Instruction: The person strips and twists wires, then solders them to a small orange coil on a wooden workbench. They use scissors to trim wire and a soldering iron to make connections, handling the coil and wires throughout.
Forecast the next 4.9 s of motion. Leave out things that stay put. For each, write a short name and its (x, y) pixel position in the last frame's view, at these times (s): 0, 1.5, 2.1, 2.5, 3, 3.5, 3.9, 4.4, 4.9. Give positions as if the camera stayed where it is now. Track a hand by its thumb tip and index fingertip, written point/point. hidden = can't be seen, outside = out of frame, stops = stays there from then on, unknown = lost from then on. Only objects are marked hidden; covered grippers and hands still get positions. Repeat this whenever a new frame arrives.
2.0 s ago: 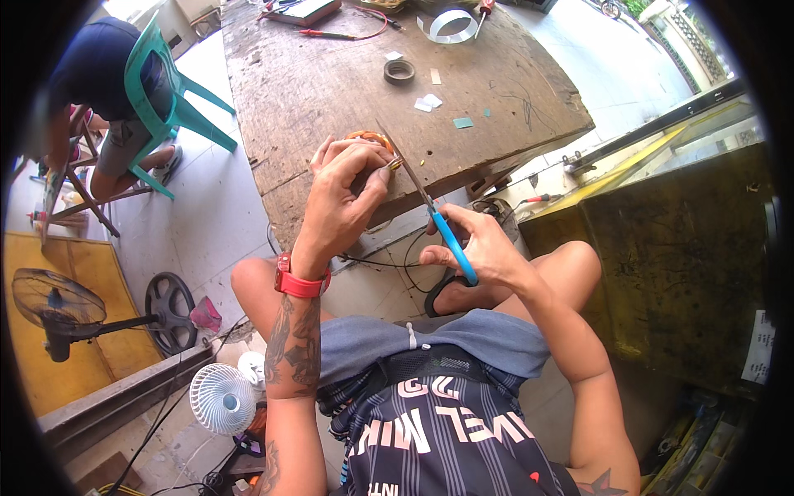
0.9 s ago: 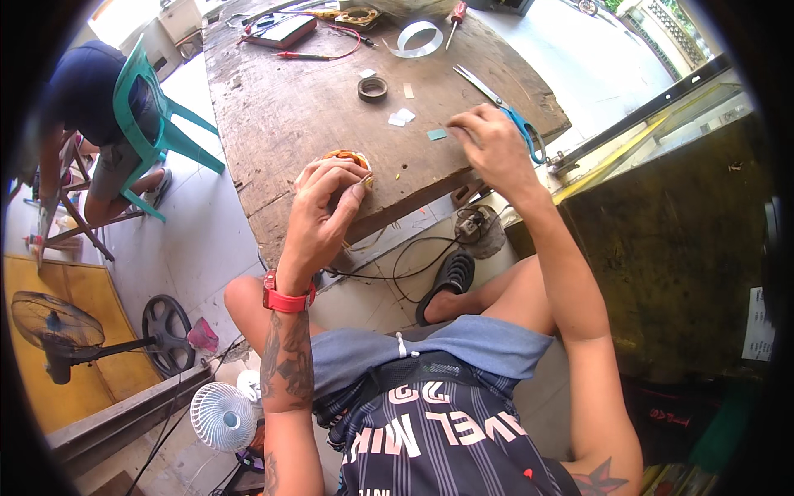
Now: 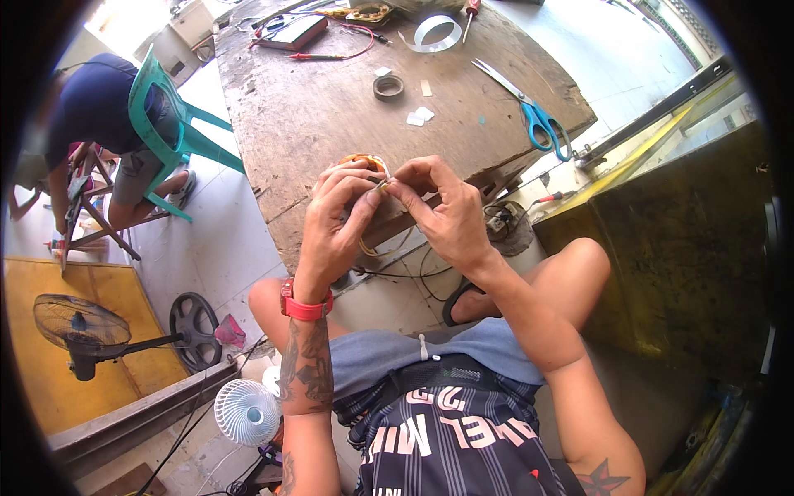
orange coil with lead wires: (362, 172) (377, 183) stops
left hand: (377, 196)/(378, 191) (342, 182)/(346, 169) (388, 183)/(391, 169) (392, 192)/(392, 176) (356, 184)/(355, 174) (435, 253)/(434, 233) (429, 210)/(427, 193) (374, 228)/(366, 215) (386, 219)/(380, 206)
right hand: (391, 190)/(400, 171) (413, 192)/(414, 181) (405, 183)/(407, 169) (405, 180)/(407, 170) (409, 188)/(411, 178) (412, 184)/(410, 177) (409, 181)/(406, 176) (412, 197)/(409, 187) (410, 192)/(404, 187)

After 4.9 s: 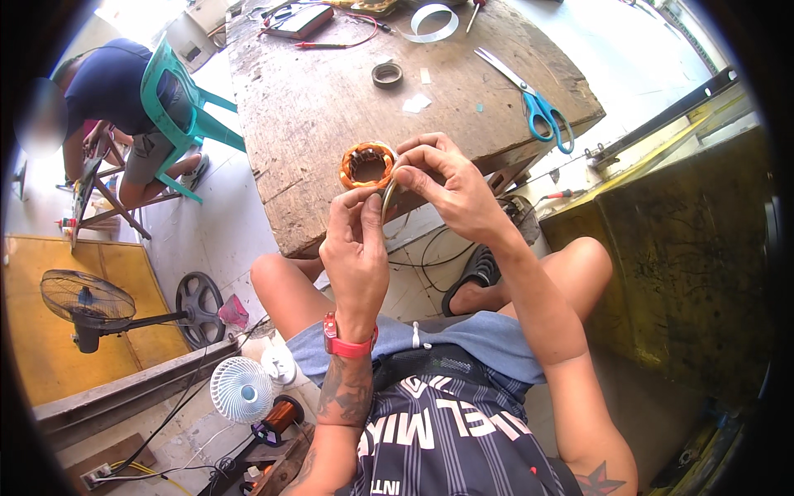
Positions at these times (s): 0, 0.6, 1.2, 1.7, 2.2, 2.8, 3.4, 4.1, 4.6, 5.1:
left hand: (376, 202)/(372, 190) (378, 196)/(367, 181) (388, 201)/(376, 192) (376, 190)/(365, 181) (377, 194)/(377, 180) (381, 193)/(378, 181) (377, 188)/(373, 178) (391, 186)/(382, 180) (392, 189)/(382, 185) (384, 192)/(381, 189)
right hand: (399, 176)/(396, 172) (394, 173)/(395, 166) (390, 171)/(393, 163) (388, 173)/(388, 168) (389, 164)/(392, 163) (392, 164)/(393, 164) (385, 162)/(393, 158) (387, 160)/(391, 160) (391, 159)/(392, 152) (387, 164)/(387, 154)

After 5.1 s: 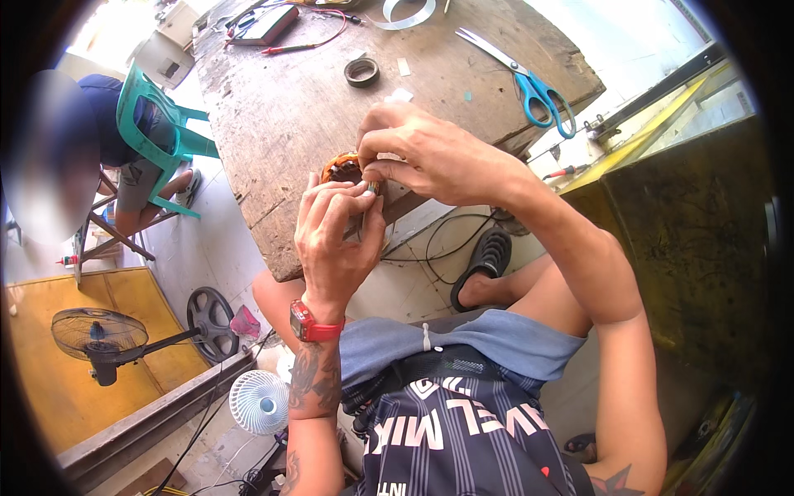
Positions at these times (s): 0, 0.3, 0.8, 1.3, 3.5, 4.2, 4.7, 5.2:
thin tan string: hidden hidden hidden hidden (620, 356) (407, 200) (399, 203) (391, 207)
right hand: (371, 173)/(370, 161) (399, 135)/(399, 135) (365, 168)/(387, 166) (369, 171)/(382, 169) (748, 367)/(751, 345) (432, 214)/(436, 208) (384, 196)/(385, 176) (407, 229)/(404, 217)

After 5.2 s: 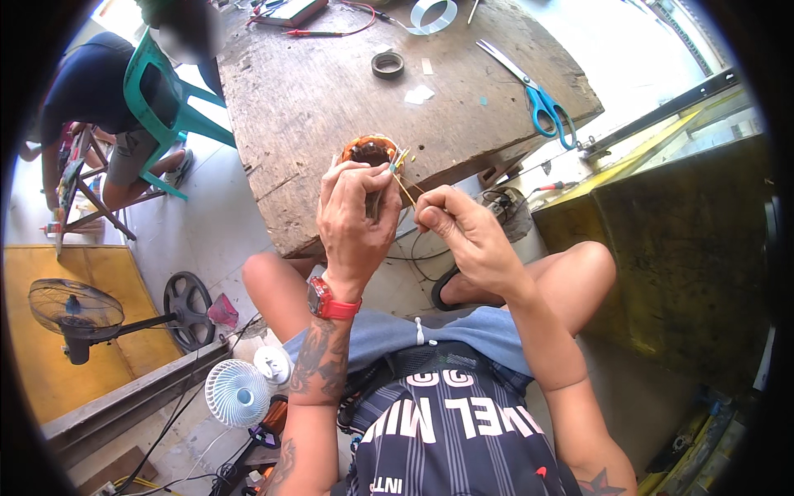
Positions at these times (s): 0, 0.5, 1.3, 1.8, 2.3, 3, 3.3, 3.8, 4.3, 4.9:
thin tan string: (407, 192) (410, 180) (406, 176) (405, 176) (404, 177) (420, 208) (442, 198) (409, 194) (414, 191) (496, 196)
right hand: (421, 214)/(418, 203) (418, 198)/(422, 180) (415, 184)/(412, 165) (414, 179)/(407, 167) (410, 185)/(408, 166) (448, 221)/(438, 244) (505, 202)/(474, 215) (428, 213)/(438, 235) (431, 209)/(438, 225) (650, 270)/(642, 239)

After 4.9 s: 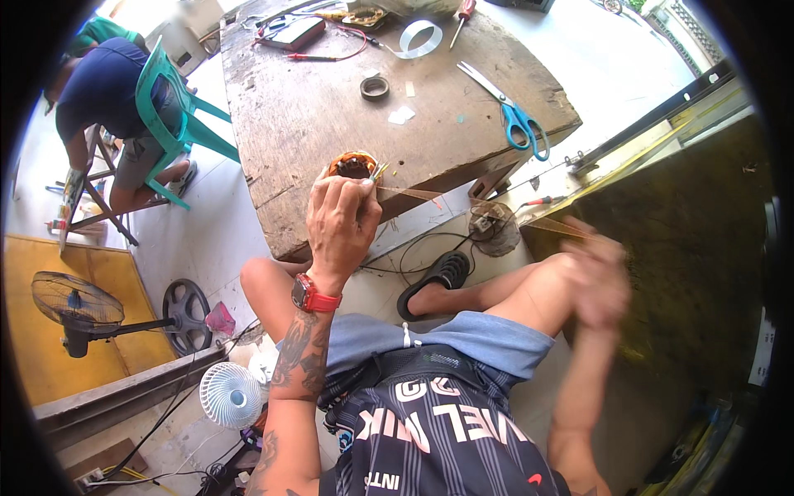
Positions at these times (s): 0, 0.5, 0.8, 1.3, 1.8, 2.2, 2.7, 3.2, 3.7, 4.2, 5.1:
thin tan string: (471, 206) (537, 227) (384, 203) (405, 211) (393, 207) (376, 205) (388, 203) (373, 203) (375, 199) (374, 198) (431, 219)
left hand: (371, 195)/(367, 188) (368, 197)/(364, 189) (360, 202)/(356, 196) (363, 203)/(359, 193) (361, 202)/(358, 194) (362, 202)/(360, 194) (365, 200)/(361, 193) (364, 205)/(360, 196) (363, 211)/(360, 199) (366, 210)/(360, 198) (375, 164)/(370, 163)
right hand: (624, 270)/(615, 240) (733, 334)/(751, 320) (482, 204)/(487, 194) (433, 242)/(440, 229) (416, 220)/(415, 196) (394, 206)/(395, 162) (574, 339)/(583, 317) (441, 229)/(400, 246) (386, 208)/(390, 225) (377, 208)/(395, 234) (461, 233)/(464, 220)

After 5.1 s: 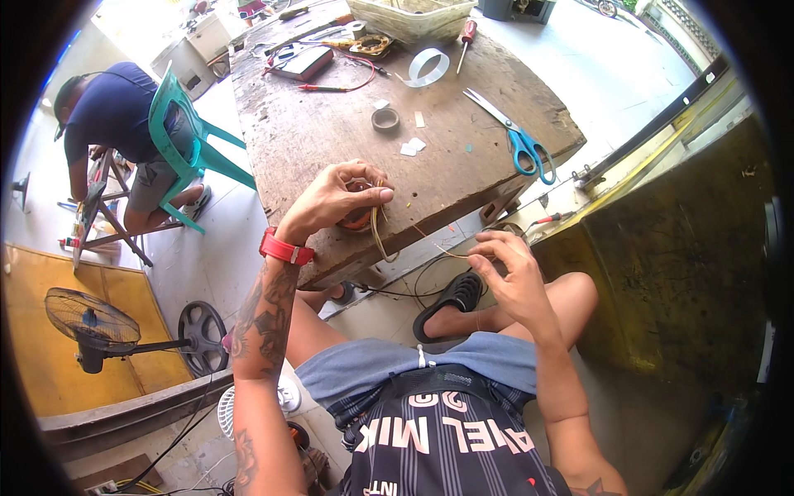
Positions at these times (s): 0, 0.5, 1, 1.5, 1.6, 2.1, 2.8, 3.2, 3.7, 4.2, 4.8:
orange coil with lead wires: (359, 208) (357, 209) (357, 208) (356, 206) (356, 206) (315, 187) (303, 180) stops
thin tan string: (444, 249) (397, 220) (394, 225) (419, 232) (419, 232) (419, 232) (419, 232) (419, 232) (419, 232) hidden hidden
solder wire spool: (355, 29) (355, 29) (355, 29) (355, 29) (355, 29) (355, 29) (355, 29) (357, 30) (304, 9) (255, 52) (323, 326)
left hand: (389, 196)/(384, 194) (377, 180)/(371, 187) (372, 174)/(372, 181) (344, 251)/(323, 206) (358, 254)/(340, 208) (333, 211)/(317, 194) (321, 49)/(307, 32) (369, 38)/(349, 27) (293, 8)/(293, 1) (237, 7)/(260, 8) (354, 321)/(367, 310)
right hand: (473, 260)/(476, 246) (389, 189)/(389, 190) (381, 186)/(383, 192) (529, 228)/(534, 228) (574, 244)/(578, 250) (564, 276)/(565, 273) (557, 289)/(565, 283) (556, 306)/(563, 294) (558, 306)/(566, 292) (422, 120)/(426, 58) (376, 258)/(383, 244)

